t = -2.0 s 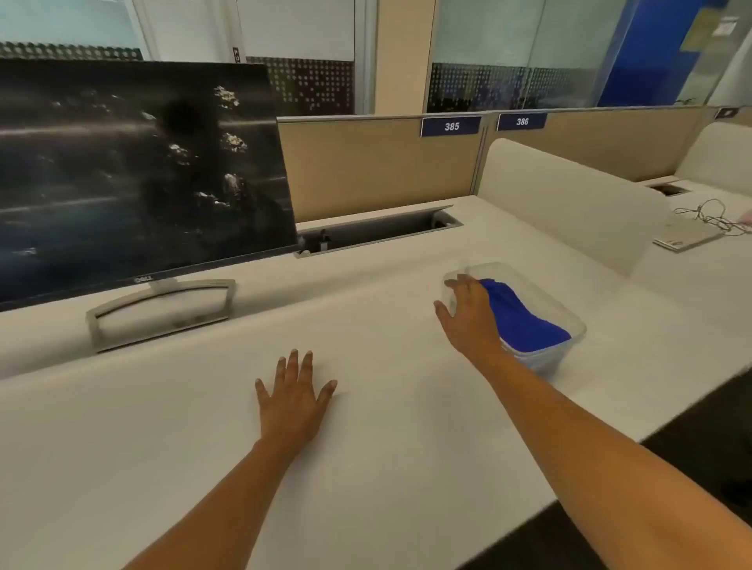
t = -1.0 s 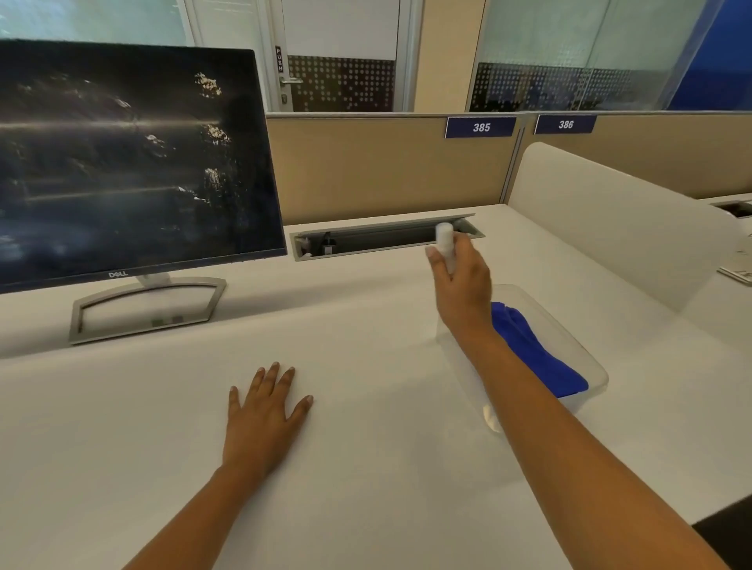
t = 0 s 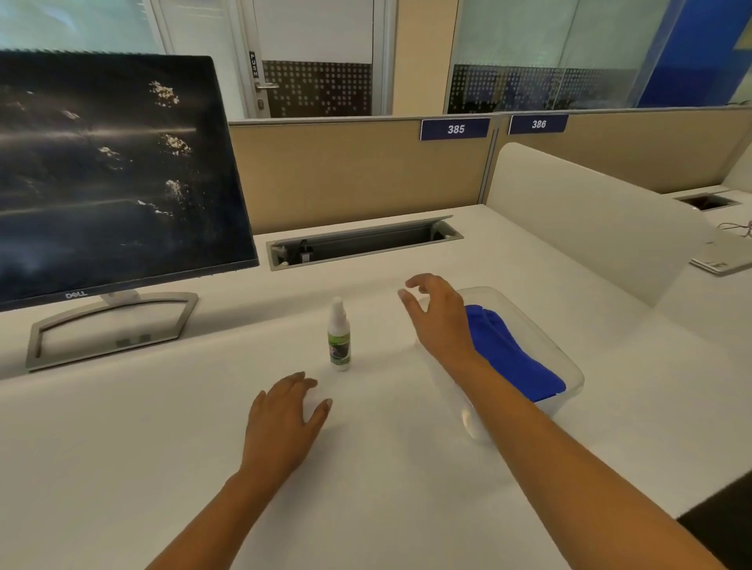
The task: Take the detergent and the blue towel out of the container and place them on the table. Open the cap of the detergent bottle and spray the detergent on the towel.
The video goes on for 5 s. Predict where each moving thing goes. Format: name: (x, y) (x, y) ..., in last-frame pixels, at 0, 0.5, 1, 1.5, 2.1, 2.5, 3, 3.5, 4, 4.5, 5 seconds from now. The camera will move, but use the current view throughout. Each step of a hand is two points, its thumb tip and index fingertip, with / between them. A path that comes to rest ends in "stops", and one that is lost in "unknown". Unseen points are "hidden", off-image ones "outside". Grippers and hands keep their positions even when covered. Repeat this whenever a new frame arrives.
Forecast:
small white spray bottle with green label: (340, 340) (340, 340) (340, 340) (340, 340) (340, 340) (340, 340) (344, 328) (261, 374) (199, 414) (199, 410) (221, 389)
folded blue towel: (509, 355) (489, 355) (486, 346) (401, 329) (251, 432) (242, 434) (240, 442) stops
small clear bottle cap: (337, 306) (337, 306) (337, 306) (337, 306) (337, 306) (337, 306) (341, 305) (232, 321) (144, 360) (143, 365) (131, 378)
left hand: (325, 395)/(313, 372) (346, 413)/(334, 380) (344, 414)/(332, 380) (266, 432)/(250, 397) (136, 469)/(120, 433) (139, 467)/(125, 429) (139, 467)/(124, 430) (157, 412)/(179, 403) (152, 351)/(181, 351) (146, 355)/(172, 357) (134, 365)/(161, 367)
right hand: (403, 287)/(406, 281) (459, 372)/(464, 340) (496, 310)/(485, 300) (425, 290)/(391, 268) (207, 435)/(226, 389) (203, 418)/(221, 390) (316, 329)/(343, 317) (234, 343)/(238, 345) (157, 391)/(156, 393) (151, 409)/(169, 373) (184, 399)/(204, 375)

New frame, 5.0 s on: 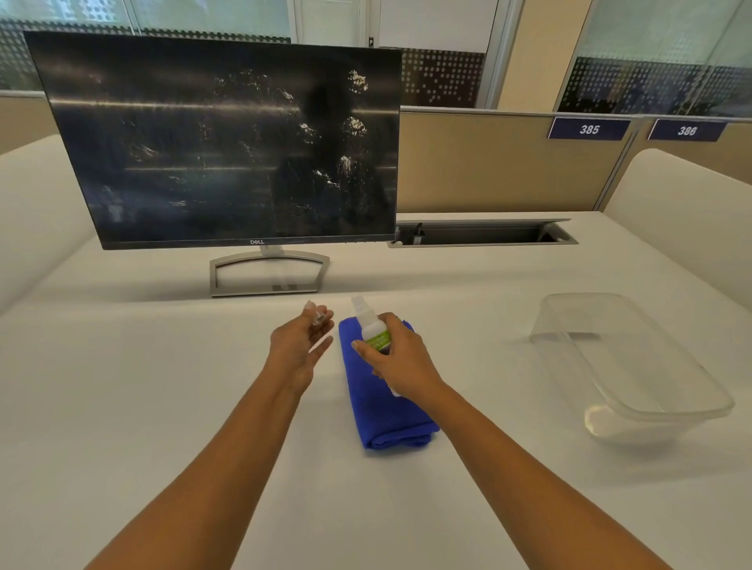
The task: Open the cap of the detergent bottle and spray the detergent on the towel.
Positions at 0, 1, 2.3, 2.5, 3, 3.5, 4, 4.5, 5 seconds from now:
small white spray bottle with green label: (376, 337) (463, 344) (406, 357) (418, 355) (407, 337) (398, 324) (422, 334) (421, 364) (442, 389)
left hand: (313, 305)/(330, 311) (323, 357)/(317, 342) (312, 371)/(311, 353) (311, 371)/(310, 352) (309, 370)/(311, 352) (308, 370)/(311, 352) (313, 370)/(311, 352) (318, 383)/(309, 356) (315, 390)/(307, 361)
right hand: (353, 338)/(365, 324) (445, 347)/(466, 345) (390, 330)/(405, 303) (394, 329)/(408, 300) (403, 340)/(379, 303) (397, 328)/(378, 298) (413, 340)/(405, 312) (424, 366)/(400, 340) (445, 391)/(416, 362)

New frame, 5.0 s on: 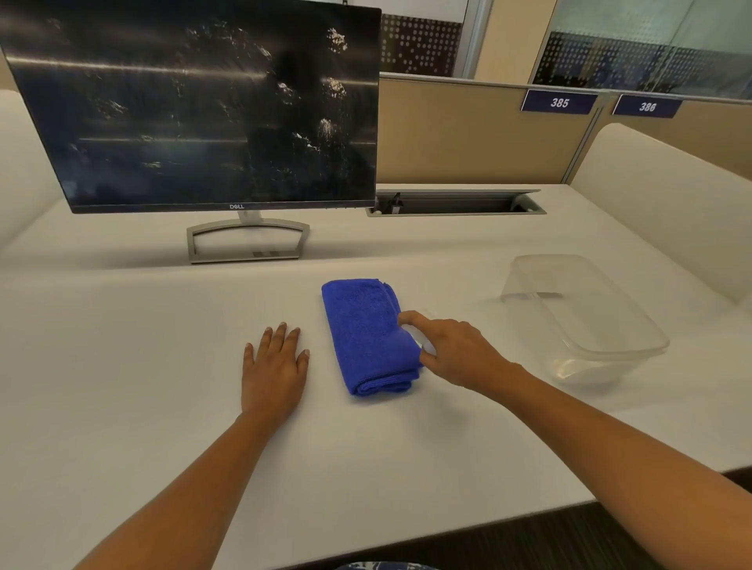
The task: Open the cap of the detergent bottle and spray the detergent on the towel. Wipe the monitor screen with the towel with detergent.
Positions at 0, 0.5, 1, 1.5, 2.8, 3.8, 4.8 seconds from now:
small white spray bottle with green label: (422, 341) (424, 318) (408, 263) (407, 268) (470, 305) stops
folded blue towel: (369, 336) (369, 336) (369, 336) (369, 336) (369, 336) (357, 337) (299, 305)
left hand: (301, 348)/(293, 322) (302, 350)/(293, 325) (302, 351)/(294, 326) (302, 351)/(294, 325) (302, 351)/(294, 325) (285, 358)/(276, 329) (227, 306)/(210, 280)
right hand: (425, 343)/(398, 317) (423, 316)/(403, 287) (402, 265)/(391, 233) (400, 273)/(395, 242) (448, 309)/(477, 292) (373, 336)/(382, 327) (291, 274)/(305, 260)

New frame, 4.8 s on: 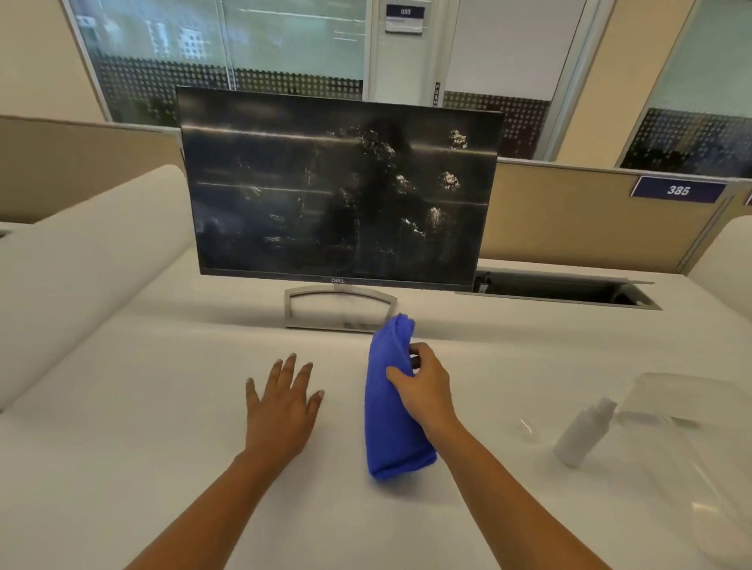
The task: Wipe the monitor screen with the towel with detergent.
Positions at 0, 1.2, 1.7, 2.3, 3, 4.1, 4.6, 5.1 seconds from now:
folded blue towel: (394, 400) (249, 160) (244, 157) (234, 172) (305, 162) (361, 169) (270, 160) (380, 168)
left hand: (320, 385)/(306, 354) (179, 127)/(167, 92) (154, 71)/(187, 75) (167, 87)/(189, 81) (173, 100)/(184, 78) (200, 121)/(182, 76) (203, 117)/(180, 79) (238, 109)/(197, 71)
right hand: (387, 362)/(400, 347) (221, 155)/(236, 135) (212, 143)/(226, 91) (195, 178)/(177, 133) (289, 141)/(306, 95) (343, 152)/(357, 104) (232, 160)/(218, 110) (356, 160)/(359, 110)

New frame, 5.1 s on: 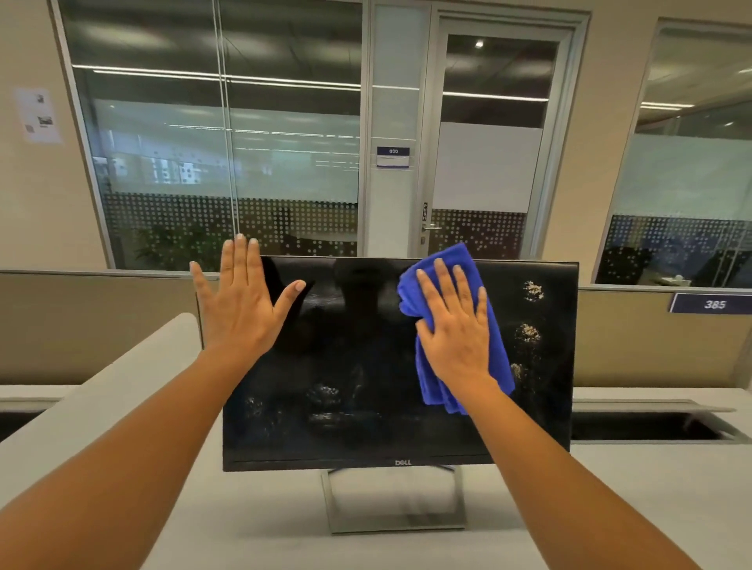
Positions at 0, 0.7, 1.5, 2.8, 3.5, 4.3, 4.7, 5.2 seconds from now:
folded blue towel: (455, 328) (459, 328) (551, 339) (499, 346) (546, 351) (551, 331) (543, 370) (440, 368)
left hand: (298, 280)/(249, 240) (419, 288)/(379, 242) (431, 296)/(383, 245) (435, 296)/(383, 247) (433, 298)/(383, 246) (425, 299)/(383, 246) stops
right hand: (422, 317)/(427, 268) (409, 320)/(414, 270) (522, 318)/(537, 275) (445, 363)/(432, 325) (519, 317)/(542, 285) (516, 299)/(530, 264) (510, 334)/(526, 304) (394, 369)/(386, 331)

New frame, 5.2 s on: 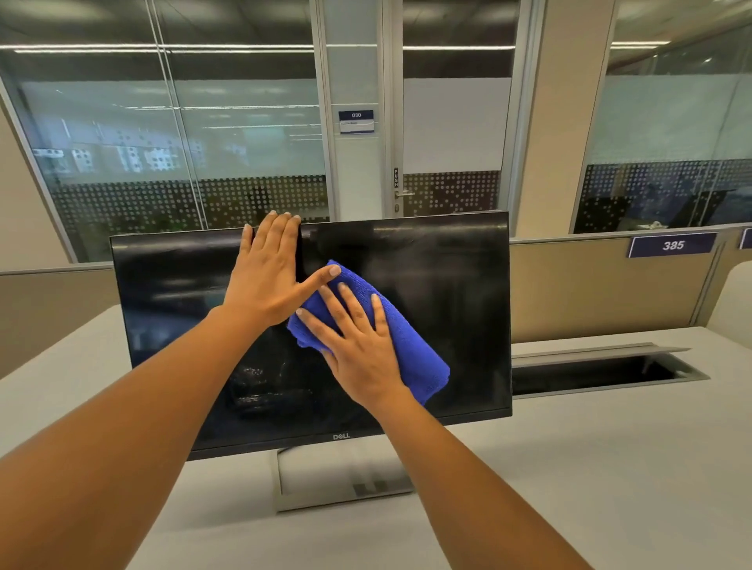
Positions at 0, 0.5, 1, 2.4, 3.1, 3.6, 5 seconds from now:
folded blue towel: (370, 337) (476, 332) (436, 347) (241, 334) (231, 412) (215, 367) (224, 436)
left hand: (333, 266)/(295, 214) (338, 268)/(294, 213) (219, 270)/(178, 213) (141, 283)/(120, 227) (144, 286)/(118, 229) (146, 315)/(120, 263) (138, 404)/(125, 354)
right hand: (322, 343)/(307, 303) (447, 310)/(454, 271) (407, 311)/(422, 283) (188, 341)/(166, 303) (192, 447)/(145, 426) (156, 388)/(131, 351) (186, 468)/(139, 440)

